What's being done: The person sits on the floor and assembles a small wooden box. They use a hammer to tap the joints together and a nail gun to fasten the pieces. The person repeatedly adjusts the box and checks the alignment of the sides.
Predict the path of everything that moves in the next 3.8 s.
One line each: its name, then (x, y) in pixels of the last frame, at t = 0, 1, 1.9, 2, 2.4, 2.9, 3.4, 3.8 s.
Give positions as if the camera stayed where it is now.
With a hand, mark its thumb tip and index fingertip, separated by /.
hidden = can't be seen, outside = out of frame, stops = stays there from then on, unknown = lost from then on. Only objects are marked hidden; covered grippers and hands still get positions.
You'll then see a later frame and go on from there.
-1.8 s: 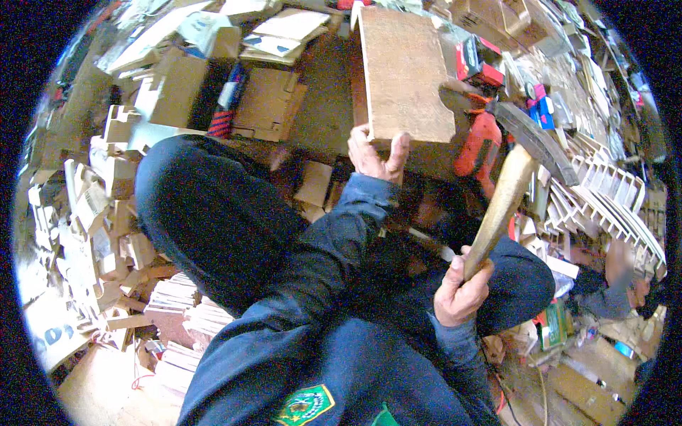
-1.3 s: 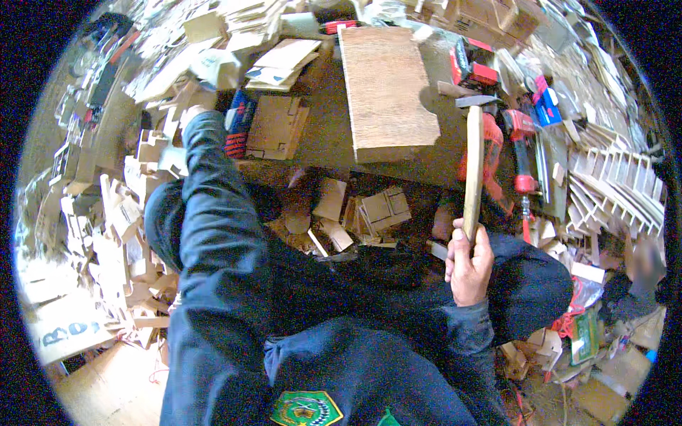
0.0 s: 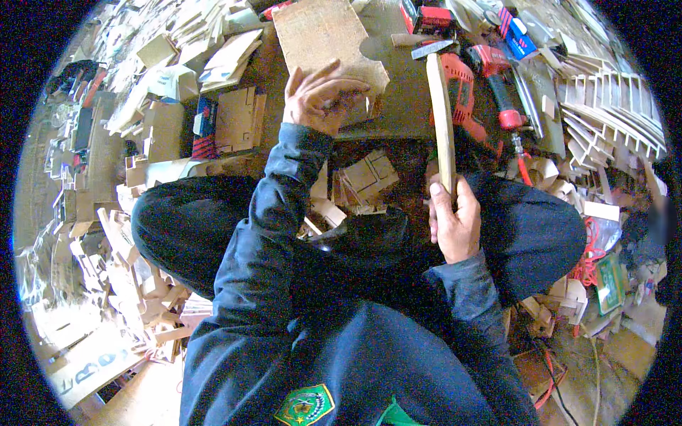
assembled plywood box: (328, 51) (330, 54) (326, 45) (327, 43) (330, 55) (333, 59) stops
wooden-handled hammer: (441, 115) (435, 121) (397, 135) (406, 134) (435, 121) (431, 125) (425, 123) (410, 133)
left hand: (362, 97)/(363, 84) (352, 93)/(348, 88) (355, 97)/(342, 66) (357, 97)/(344, 67) (348, 103)/(306, 69) (357, 103)/(286, 81) (361, 107)/(332, 87) (361, 108)/(331, 85)
right hand: (435, 185)/(434, 187) (430, 188)/(430, 186) (423, 215)/(438, 212) (427, 215)/(440, 208) (446, 199)/(451, 199) (440, 202)/(443, 199) (439, 201)/(444, 202) (440, 211)/(454, 208)

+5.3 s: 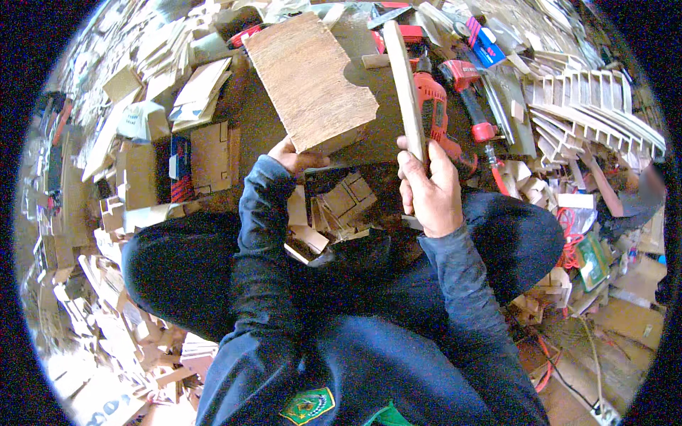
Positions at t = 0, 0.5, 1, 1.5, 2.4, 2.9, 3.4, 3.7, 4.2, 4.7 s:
assembled plywood box: (309, 83) (297, 86) (296, 81) (316, 88) (319, 76) (313, 73) (331, 69) (326, 64) (331, 52) (328, 46)
wooden-handled hammer: (405, 87) (424, 158) (382, 170) (390, 153) (341, 159) (312, 146) (382, 147) (374, 208) stops
left hand: (322, 161)/(322, 136) (286, 131)/(228, 108) (328, 140)/(267, 93) (306, 156)/(284, 86) (280, 111)/(289, 57) (274, 111)/(283, 57) (281, 112)/(292, 58) (304, 112)/(311, 62) (239, 124)/(220, 86) (213, 140)/(190, 108)
right hand: (405, 158)/(403, 153) (424, 205)/(411, 195) (387, 224)/(382, 224) (389, 198)/(396, 186) (351, 220)/(359, 212) (337, 198)/(348, 187) (371, 191)/(391, 165) (348, 146)/(355, 113) (168, 173)/(170, 173) (176, 168)/(181, 163)

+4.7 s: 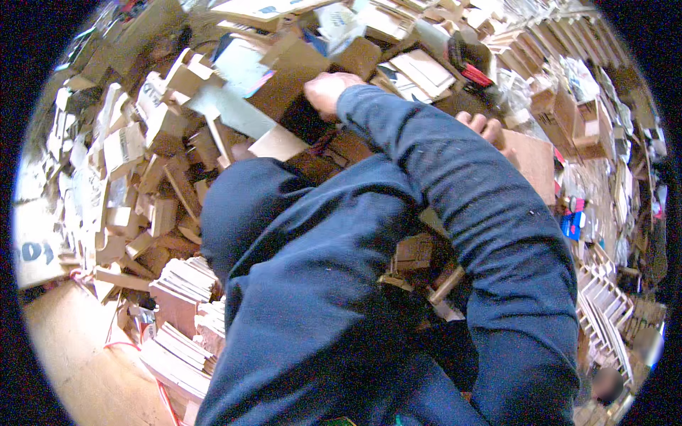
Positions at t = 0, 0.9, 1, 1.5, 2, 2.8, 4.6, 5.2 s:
assembled plywood box: (527, 165) (498, 168) (511, 160) (521, 174) (519, 174) (505, 174) (501, 169) (505, 176)
wooden-handled hammer: (448, 285) (448, 285) (448, 285) (448, 285) (448, 285) (488, 249) (524, 263) (487, 251)
left hand: (373, 117)/(385, 72) (463, 153)/(507, 138) (460, 156)/(506, 143) (462, 168)/(510, 157) (468, 167)/(519, 159) (456, 163)/(510, 163) (448, 162)/(499, 153) (508, 143)/(497, 134)
right hand: (312, 101)/(313, 100) (503, 177)/(498, 162) (494, 181)/(488, 169) (488, 182)/(490, 169) (484, 184)/(481, 175) (458, 270)/(485, 249) (483, 297)/(491, 282) (470, 257)/(489, 247)

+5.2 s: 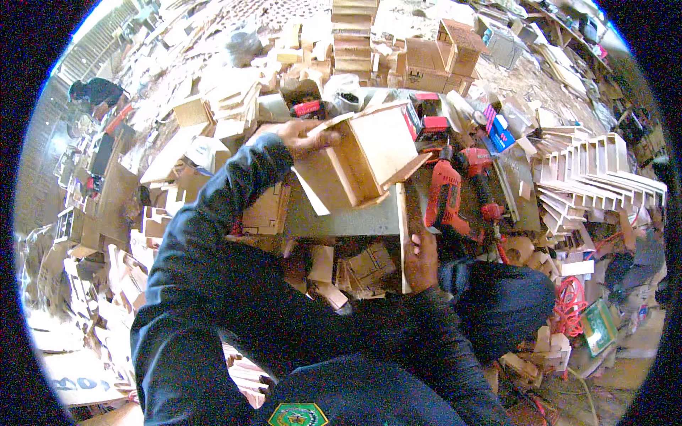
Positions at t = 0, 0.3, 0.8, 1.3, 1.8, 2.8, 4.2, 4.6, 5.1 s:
assembled plywood box: (360, 158) (361, 161) (368, 166) (335, 178) (345, 180) (406, 153) (416, 65) (417, 32) (427, 48)
wooden-handled hammer: (403, 222) (402, 239) stops
left hand: (331, 137)/(333, 135) (335, 143)/(325, 151) (343, 164)/(332, 138) (307, 168)/(298, 170) (333, 175)/(340, 160) (334, 108)/(331, 95) (363, 77)/(354, 76) (398, 33)/(389, 37) (408, 38)/(400, 45)
right hand: (406, 237)/(418, 217) (422, 189)/(408, 175) (415, 189)/(408, 174) (348, 238)/(339, 222) (360, 197)/(362, 184) (458, 174)/(453, 167) (473, 207)/(484, 179) (497, 227)/(495, 210) (486, 236)/(482, 214)

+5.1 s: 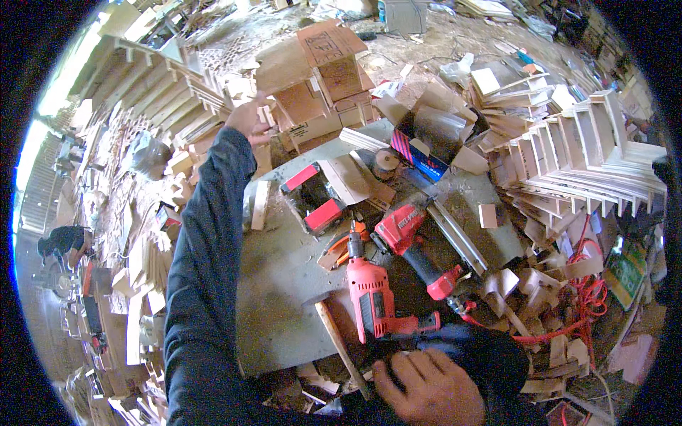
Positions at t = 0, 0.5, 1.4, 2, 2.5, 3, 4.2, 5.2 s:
notched reddish plywood panel: hidden hidden hidden outside outside (228, 298) (317, 300) (327, 300)
L-shaped wooden frame: hidden hidden hidden hidden hidden hidden (103, 312) (265, 282)
left hand: (260, 95)/(261, 104) (145, 383)/(132, 367) outside outside outside (197, 269)/(179, 236) (85, 332)/(80, 325) (234, 258)/(228, 236)
right hand: (399, 395)/(392, 367) (389, 374)/(377, 352) (376, 335)/(357, 318) (377, 344)/(360, 324) (333, 365)/(322, 344) (282, 364)/(269, 322) (351, 359)/(350, 334) (348, 352)/(348, 320)

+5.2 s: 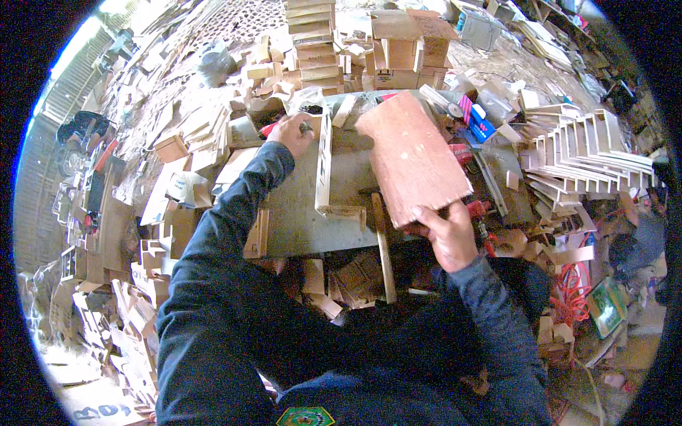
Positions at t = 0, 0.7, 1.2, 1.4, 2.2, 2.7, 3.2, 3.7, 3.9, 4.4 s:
notched reddish plywood panel: (415, 160) (321, 148) (327, 158) (326, 165) (330, 164) (331, 163) (330, 159) (329, 162) stops
L-shaped wooden frame: (325, 170) (350, 206) (352, 212) (351, 214) (356, 213) (353, 214) (360, 213) (367, 211) stops
red pneumatic nail gun: (469, 176) (469, 176) (469, 176) (469, 176) (469, 176) (469, 176) (469, 176) (469, 176) (469, 176) (460, 156)
left hand: (313, 136)/(314, 118) (305, 161)/(294, 135) (307, 167)/(298, 150) (310, 173)/(297, 157) (338, 215)/(334, 190) (344, 214)/(335, 192) (353, 209)/(336, 194) (365, 209)/(351, 186) stops
right hand: (418, 208)/(418, 188) (384, 219)/(395, 207) (375, 215)/(381, 202) (373, 213)/(380, 201) (372, 209)/(378, 199) (373, 210)/(377, 200) (373, 210)/(378, 200) (375, 212)/(385, 199) (381, 222)/(379, 201) (459, 173)/(477, 147)

